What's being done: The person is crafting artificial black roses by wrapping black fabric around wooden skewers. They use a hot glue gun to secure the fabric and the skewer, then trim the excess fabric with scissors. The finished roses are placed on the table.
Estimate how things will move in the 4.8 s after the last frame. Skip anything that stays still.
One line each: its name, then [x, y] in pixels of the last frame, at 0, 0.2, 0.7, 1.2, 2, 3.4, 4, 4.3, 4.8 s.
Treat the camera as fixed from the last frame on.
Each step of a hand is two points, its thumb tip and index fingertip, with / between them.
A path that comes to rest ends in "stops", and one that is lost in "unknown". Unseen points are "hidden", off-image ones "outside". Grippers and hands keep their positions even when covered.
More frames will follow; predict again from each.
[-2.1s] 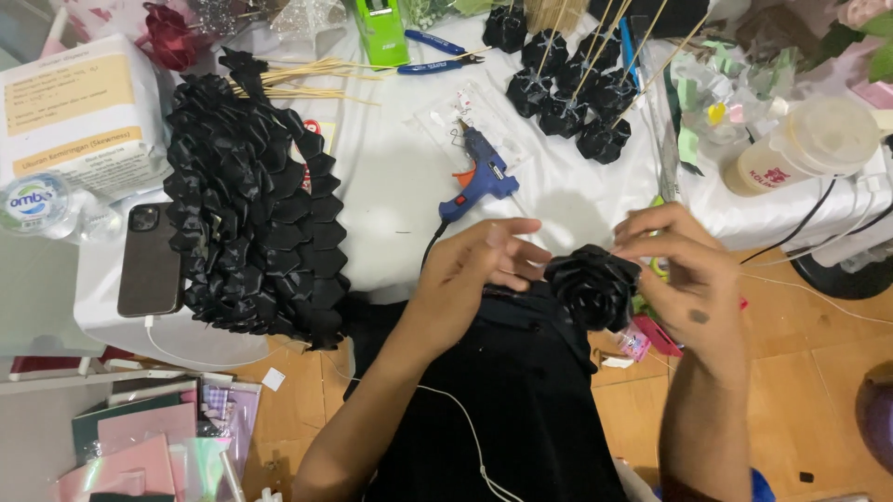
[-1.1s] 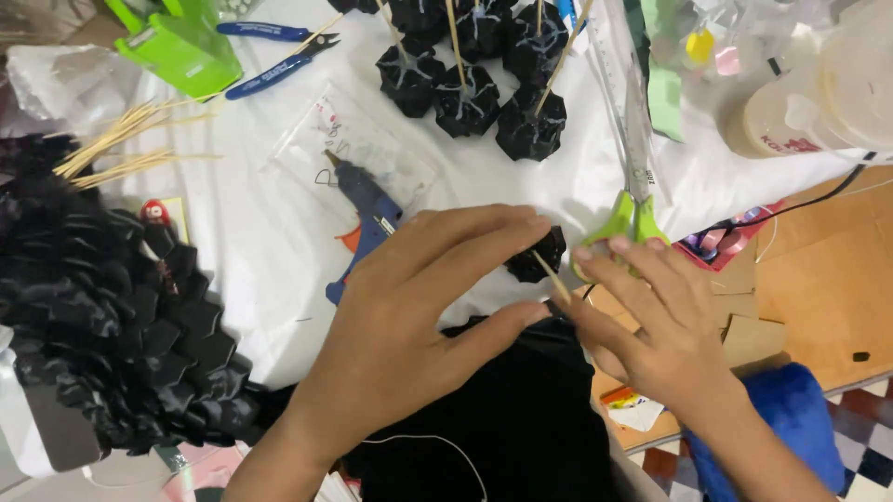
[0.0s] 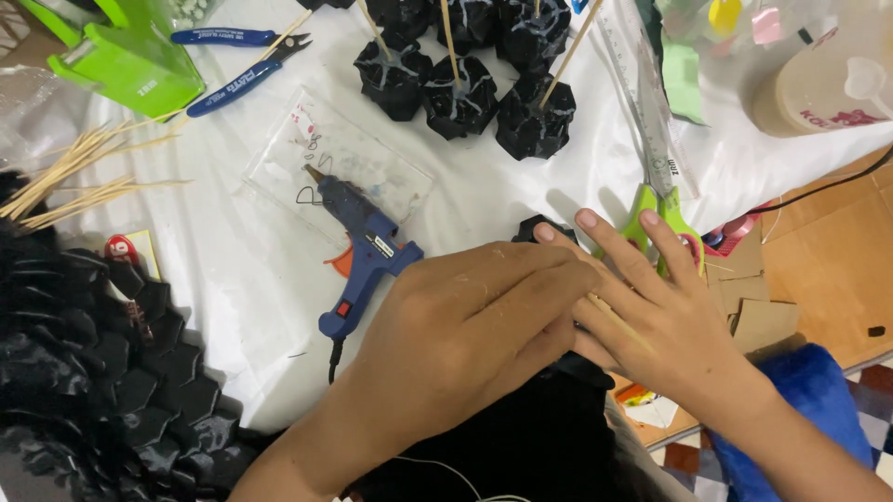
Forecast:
black fabric rose on a wooden skewer: [541, 233] [539, 229] [540, 229] [539, 227] [524, 239] [517, 245] [514, 247] [519, 252] [583, 435]
left hand: [573, 286]/[582, 288] [564, 266]/[561, 283] [574, 285]/[596, 286] [595, 280]/[599, 271] [561, 286]/[587, 288] [550, 286]/[615, 270] [557, 286]/[608, 293] [541, 304]/[571, 305] outside
right hand: [548, 321]/[560, 282] [544, 318]/[583, 305] [555, 312]/[563, 286] [549, 310]/[584, 304] [542, 311]/[562, 284] [535, 313]/[533, 258] [534, 322]/[530, 264] [528, 342]/[550, 292] [585, 383]/[586, 306]

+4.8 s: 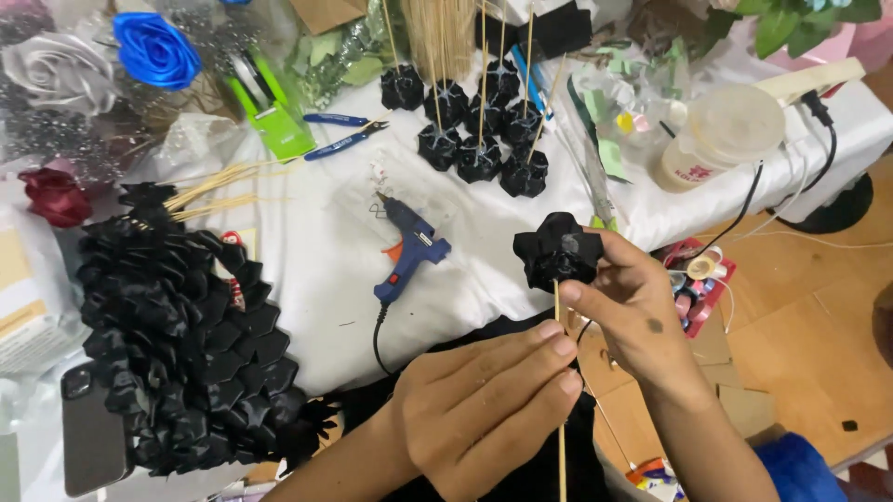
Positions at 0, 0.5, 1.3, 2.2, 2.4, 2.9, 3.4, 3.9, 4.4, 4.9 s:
black fabric rose on a wooden skewer: [558, 252] [600, 244] [511, 409] [514, 222] [519, 218] [499, 216] [496, 217] [499, 213] [504, 208] hidden
left hand: [559, 398]/[570, 381] [531, 414]/[542, 405] [485, 379]/[505, 366] [520, 218]/[524, 210] [514, 218]/[517, 228] [510, 213]/[545, 204] [498, 229]/[544, 209] [509, 215]/[516, 219] [507, 198]/[508, 212] [521, 206]/[519, 192]
right hand: [563, 284]/[561, 245] [583, 281]/[611, 219] [511, 428]/[515, 337] [529, 255]/[544, 227] [523, 247]/[532, 242] [527, 268]/[509, 228] [527, 267]/[506, 215] [505, 277]/[523, 262] [502, 274]/[516, 258] [507, 279]/[523, 238]

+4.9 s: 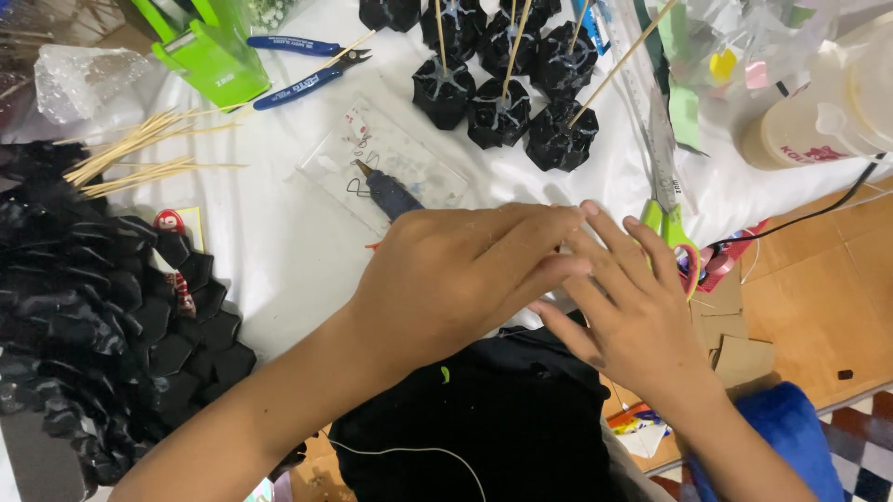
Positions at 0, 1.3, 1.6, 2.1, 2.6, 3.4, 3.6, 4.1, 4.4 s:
black fabric rose on a wooden skewer: hidden [512, 230] [515, 227] [513, 227] [516, 228] [525, 244] [564, 268] [631, 258] [625, 422]
left hand: [571, 252]/[567, 226] [552, 267]/[545, 261] [538, 258]/[544, 263] [549, 263]/[554, 251] [539, 259]/[567, 238] [539, 282]/[560, 280] [612, 490]/[621, 423] [513, 434]/[555, 417] [575, 451]/[584, 462]
right hand: [528, 298]/[554, 252] [505, 318]/[527, 248] [512, 317]/[534, 255] [511, 319]/[532, 257] [536, 313]/[559, 281] [614, 281]/[635, 221] [595, 299]/[594, 223] [628, 317]/[668, 227] [636, 465]/[687, 461]

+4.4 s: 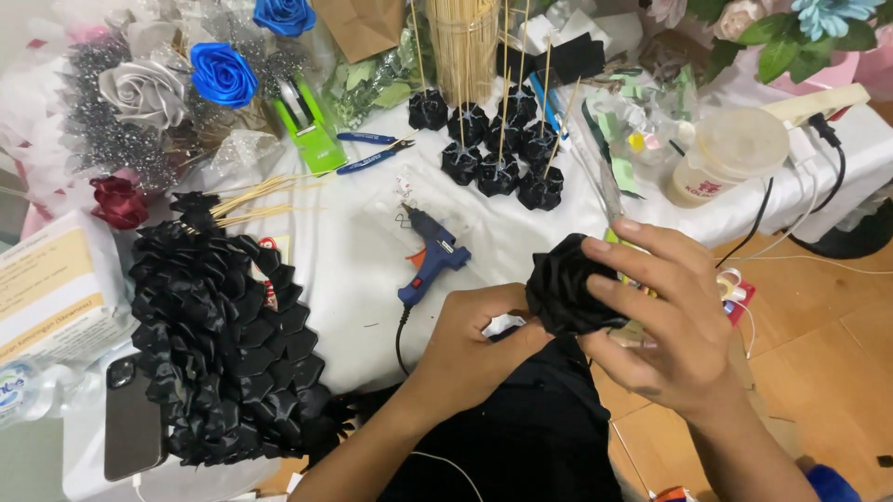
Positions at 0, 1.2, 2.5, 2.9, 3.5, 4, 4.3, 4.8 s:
black fabric rose on a wooden skewer: [573, 287] [562, 379] [519, 266] [529, 246] [528, 244] [517, 247] [519, 245] [535, 273]
left hand: [550, 319]/[557, 331] [535, 341]/[545, 340] [505, 273]/[519, 272] [520, 231]/[524, 237] [507, 241]/[533, 231] [512, 238]/[538, 237] [519, 236]/[535, 237] [514, 237]/[529, 210]
right hand: [583, 314]/[600, 285] [542, 391]/[529, 333] [513, 308]/[516, 267] [508, 311]/[537, 289] [528, 300]/[542, 272] [541, 269]/[540, 253] [542, 277]/[537, 256] [539, 281]/[553, 237]

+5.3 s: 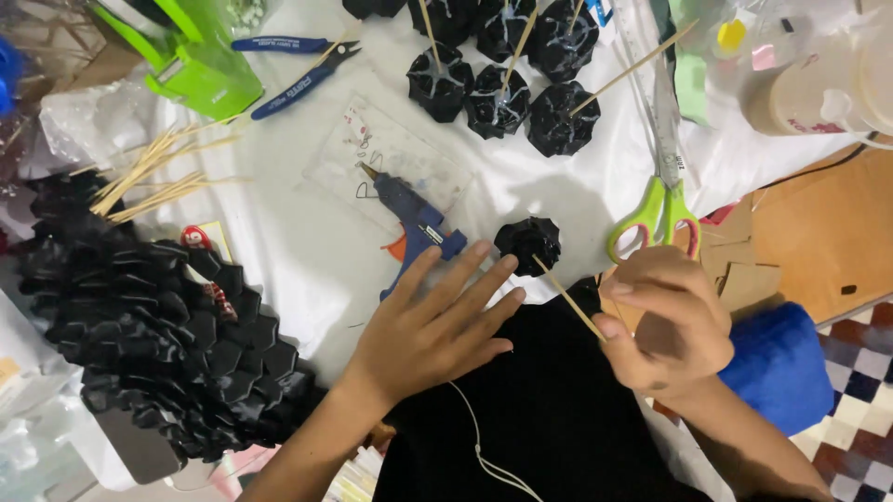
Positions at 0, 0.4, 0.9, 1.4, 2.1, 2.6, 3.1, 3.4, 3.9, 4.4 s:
black fabric rose on a wooden skewer: [529, 245] [529, 238] [538, 224] [545, 205] [550, 195] [551, 201] stops
blue hot glue gun: [417, 224] [417, 224] [417, 224] [417, 224] [417, 224] [417, 224] [417, 228] [361, 230] [480, 267] [476, 271]
left hand: [518, 344]/[527, 289] [523, 348]/[536, 257] [560, 354]/[566, 246] [578, 331]/[568, 222] [588, 317]/[576, 197] [591, 318]/[583, 202] [444, 271]/[378, 226] [375, 281]/[364, 247] [486, 297]/[467, 322] [486, 299]/[467, 324]
right hand: [605, 309]/[620, 286] [545, 295]/[538, 268] [575, 255]/[566, 240] [588, 233]/[574, 210] [580, 217]/[564, 189] [572, 232]/[567, 189] [699, 242]/[697, 223] [704, 247]/[707, 225] [719, 253]/[723, 232] [707, 240]/[721, 219]

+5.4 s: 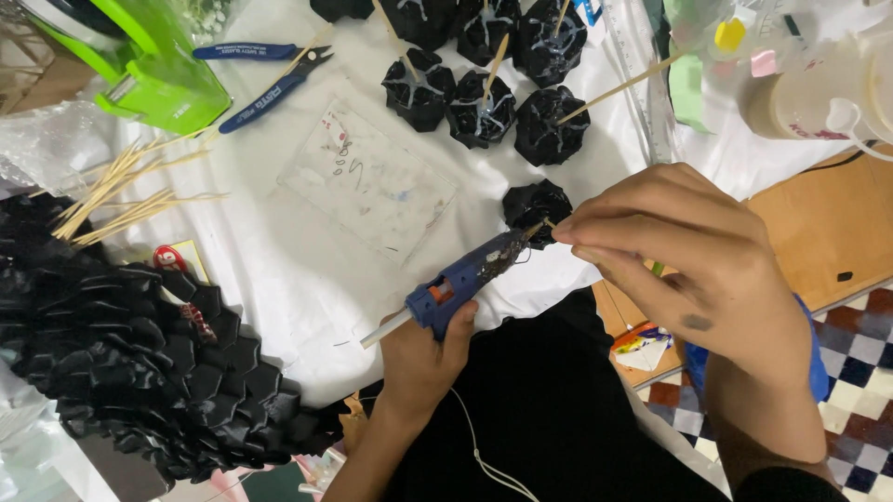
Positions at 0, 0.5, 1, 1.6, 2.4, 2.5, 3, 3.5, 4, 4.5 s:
blue hot glue gun: [459, 284] [458, 290] [454, 294] [453, 294] [457, 291] [456, 290] [470, 293] [472, 300] [468, 297] [466, 295]
left hand: [471, 311]/[449, 329] [469, 317]/[452, 333] [464, 322]/[445, 340] [467, 320]/[446, 327] [472, 315]/[450, 308] [473, 316]/[451, 310] [485, 317]/[456, 307] [489, 321]/[456, 317] [485, 315]/[454, 312] [481, 318]/[453, 309]
right hand: [578, 245]/[565, 239] [575, 248]/[570, 241] [572, 252]/[570, 243] [564, 250]/[566, 252] [548, 244]/[547, 246] [549, 244]/[543, 246] [548, 246]/[546, 248] stops

